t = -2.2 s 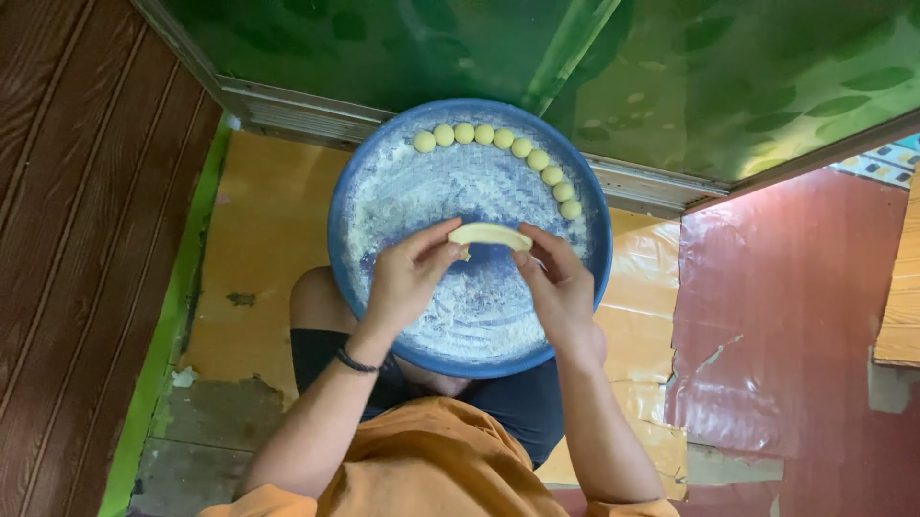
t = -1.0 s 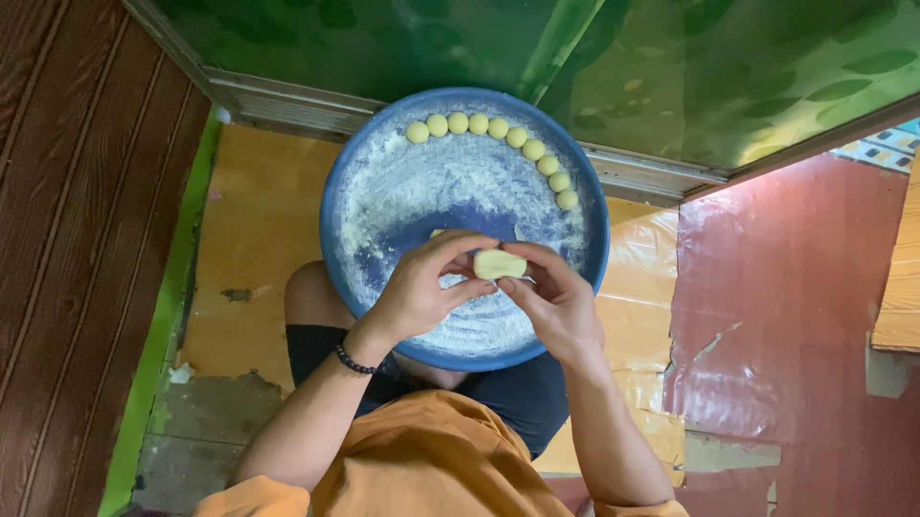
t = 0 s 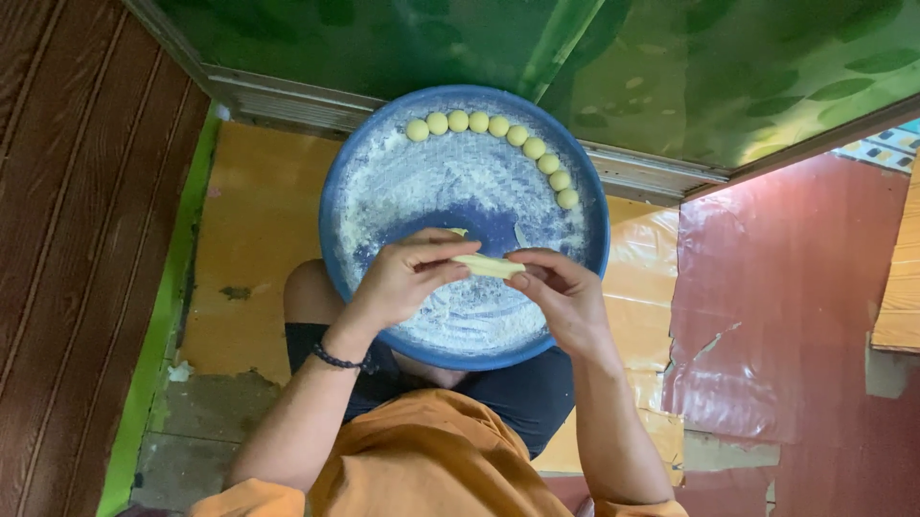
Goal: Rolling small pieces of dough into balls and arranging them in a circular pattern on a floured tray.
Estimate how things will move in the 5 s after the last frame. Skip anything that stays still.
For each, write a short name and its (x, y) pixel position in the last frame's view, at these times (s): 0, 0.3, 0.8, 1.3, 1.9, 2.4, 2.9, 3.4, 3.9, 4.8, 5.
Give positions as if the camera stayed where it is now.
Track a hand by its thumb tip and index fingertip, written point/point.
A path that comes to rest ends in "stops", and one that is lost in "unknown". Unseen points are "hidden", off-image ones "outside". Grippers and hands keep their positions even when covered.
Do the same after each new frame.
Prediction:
pale yellow dough piece: (487, 266) (488, 262) (480, 224) (489, 250) (485, 264) (484, 257) (477, 251) (489, 220) (489, 260) (483, 262) (480, 254)
left hand: (464, 272)/(473, 247) (451, 269)/(460, 251) (455, 238)/(458, 222) (474, 262)/(472, 218) (478, 276)/(486, 251) (461, 266)/(465, 245) (435, 253)/(439, 235) (485, 268)/(491, 233) (495, 276)/(495, 241) (456, 263)/(465, 245) (445, 258)/(449, 240)
right hand: (515, 275)/(514, 257) (524, 264)/(528, 249) (499, 258)/(506, 236) (507, 264)/(511, 243) (509, 272)/(504, 257) (514, 268)/(511, 258) (526, 259)/(525, 251) (488, 261)/(503, 227) (506, 278)/(513, 245) (519, 272)/(517, 260) (526, 260)/(526, 250)

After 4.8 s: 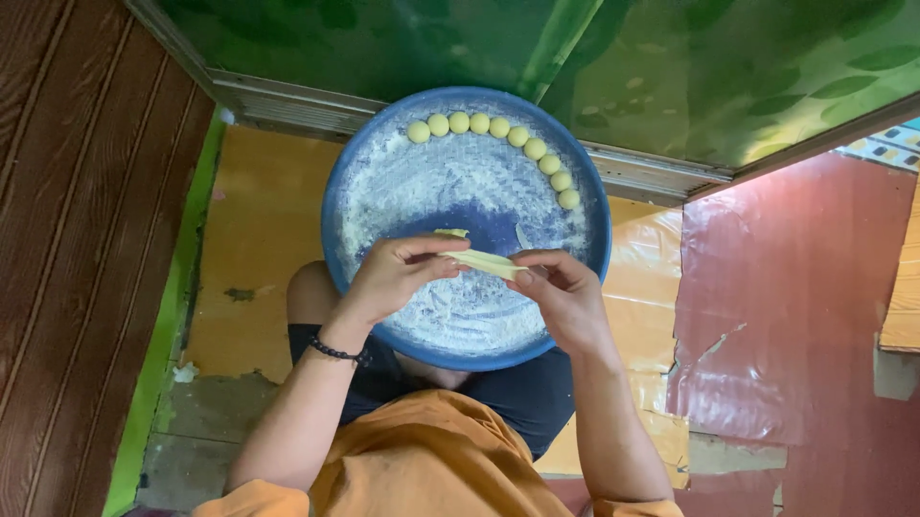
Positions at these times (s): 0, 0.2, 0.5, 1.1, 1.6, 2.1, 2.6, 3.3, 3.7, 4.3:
pale yellow dough piece: (484, 261) (482, 253) (488, 216) (490, 263) (489, 268) (490, 269) (495, 218) (486, 264) stops
left hand: (457, 262)/(467, 244) (447, 257)/(451, 240) (463, 249)/(457, 216) (486, 284)/(492, 238) (483, 278)/(484, 256) (467, 276)/(471, 254) (471, 266)/(467, 220) (489, 277)/(490, 240) (485, 280)/(491, 258) (453, 281)/(462, 263)
right hand: (521, 271)/(519, 260) (528, 259)/(528, 249) (516, 253)/(527, 233) (506, 282)/(514, 245) (513, 280)/(505, 260) (527, 275)/(522, 263) (514, 262)/(532, 227) (499, 285)/(505, 249) (504, 285)/(507, 262) (526, 278)/(533, 251)

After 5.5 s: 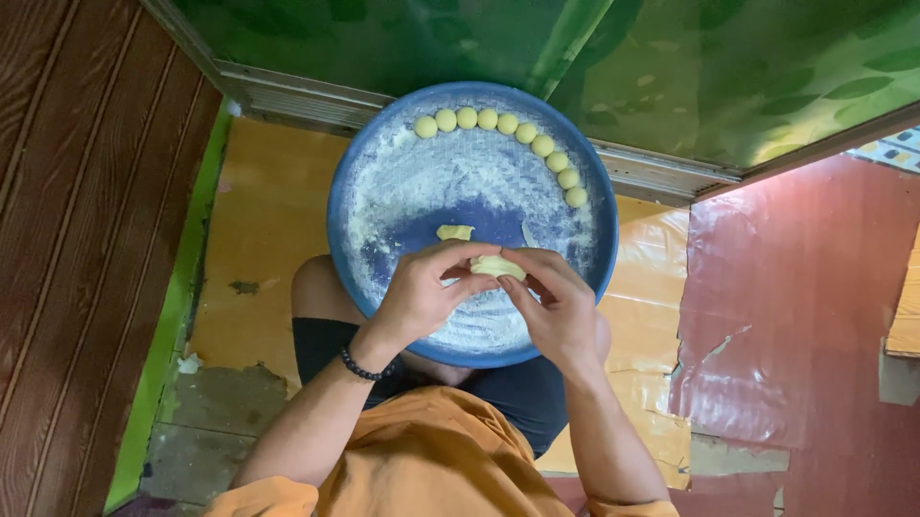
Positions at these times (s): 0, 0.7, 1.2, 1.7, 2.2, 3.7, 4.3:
pale yellow dough piece: (497, 267) (500, 267) (493, 262) (489, 232) (495, 264) (492, 237) (499, 263)
left hand: (494, 283)/(495, 249) (481, 276)/(486, 257) (459, 257)/(468, 242) (487, 261)/(472, 222) (484, 274)/(491, 249) (494, 268)/(479, 223) (486, 273)/(488, 244)
right hand: (504, 280)/(510, 251) (516, 270)/(524, 241) (525, 275)/(530, 260) (471, 301)/(502, 246) (504, 275)/(505, 249) (498, 286)/(504, 245) (509, 278)/(513, 256)

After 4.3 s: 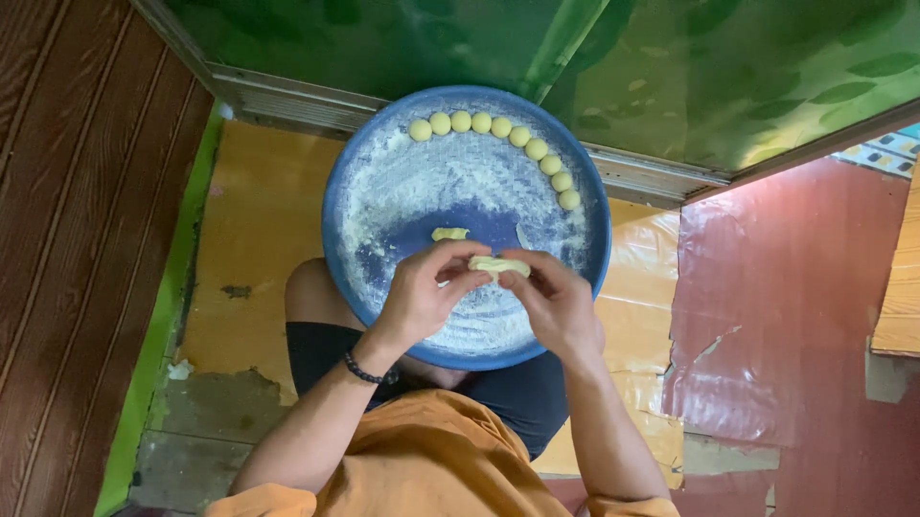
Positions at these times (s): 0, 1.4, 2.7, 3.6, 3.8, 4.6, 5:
left hand: (485, 276)/(487, 247) (483, 272)/(491, 242) (468, 284)/(476, 263) (491, 274)/(497, 236) (504, 294)/(502, 248) (496, 292)/(500, 271) (471, 284)/(485, 262)
right hand: (507, 281)/(511, 259) (496, 279)/(499, 247) (518, 286)/(523, 264) (499, 289)/(523, 242) (507, 283)/(515, 254) (517, 288)/(524, 271) (534, 298)/(533, 279)

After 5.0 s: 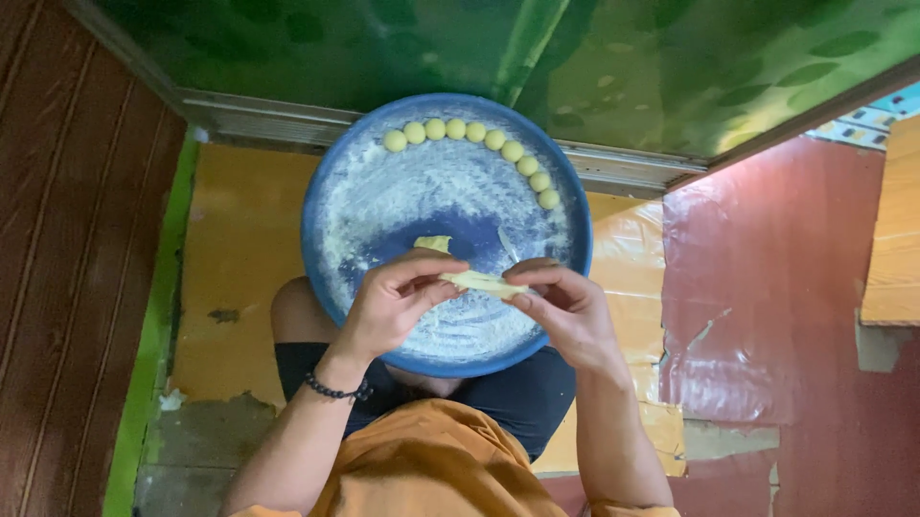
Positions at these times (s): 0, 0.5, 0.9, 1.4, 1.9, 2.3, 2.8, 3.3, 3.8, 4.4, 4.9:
pale yellow dough piece: (483, 283) (497, 253) (488, 270) (486, 281) (484, 266) (414, 256) hidden hidden hidden hidden hidden
left hand: (452, 288)/(465, 265) (475, 279)/(469, 245) (471, 282)/(476, 252) (481, 291)/(479, 262) (460, 277)/(455, 253) (399, 213)/(419, 233) (376, 235)/(436, 207) (398, 241)/(449, 217) (431, 268)/(474, 252) (432, 286)/(487, 265) (408, 316)/(483, 272)
right hand: (517, 298)/(515, 279) (522, 272)/(538, 263) (487, 286)/(506, 243) (496, 292)/(494, 272) (511, 278)/(518, 261) (443, 334)/(427, 306) (392, 342)/(391, 243) (383, 335)/(397, 227) (430, 301)/(435, 219) (422, 313)/(418, 253) (420, 302)/(428, 242)

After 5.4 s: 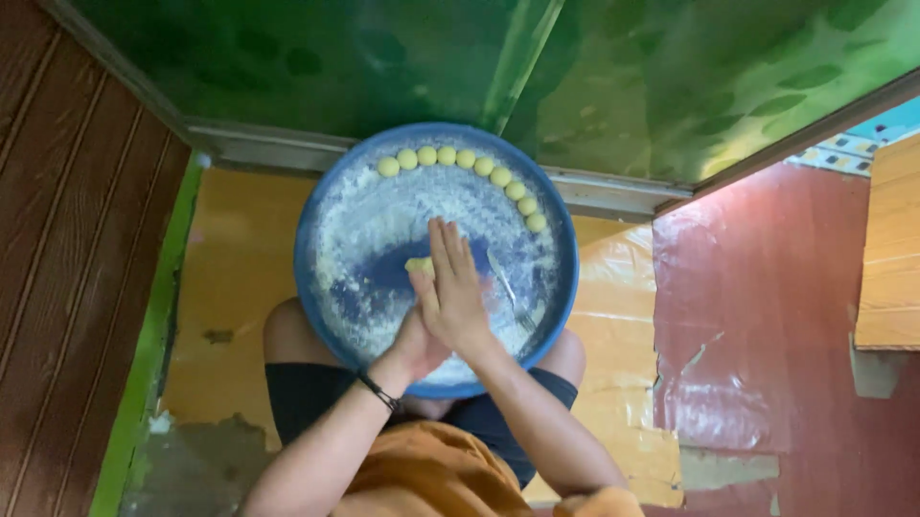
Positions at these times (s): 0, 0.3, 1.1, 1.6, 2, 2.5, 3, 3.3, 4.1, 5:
left hand: (408, 269)/(442, 249) (424, 256)/(470, 247) (414, 262)/(457, 244) (406, 290)/(435, 239) (408, 264)/(463, 236) (419, 250)/(475, 237) (415, 256)/(469, 246) (443, 273)/(483, 259) (413, 285)/(465, 271) (412, 259)/(473, 250)
right hand: (412, 274)/(429, 222) (424, 281)/(441, 226) (436, 271)/(430, 218) (400, 329)/(391, 269) (431, 272)/(435, 215) (390, 343)/(385, 276) (415, 303)/(420, 248) (415, 288)/(423, 243) (421, 277)/(438, 232) (430, 282)/(446, 238)

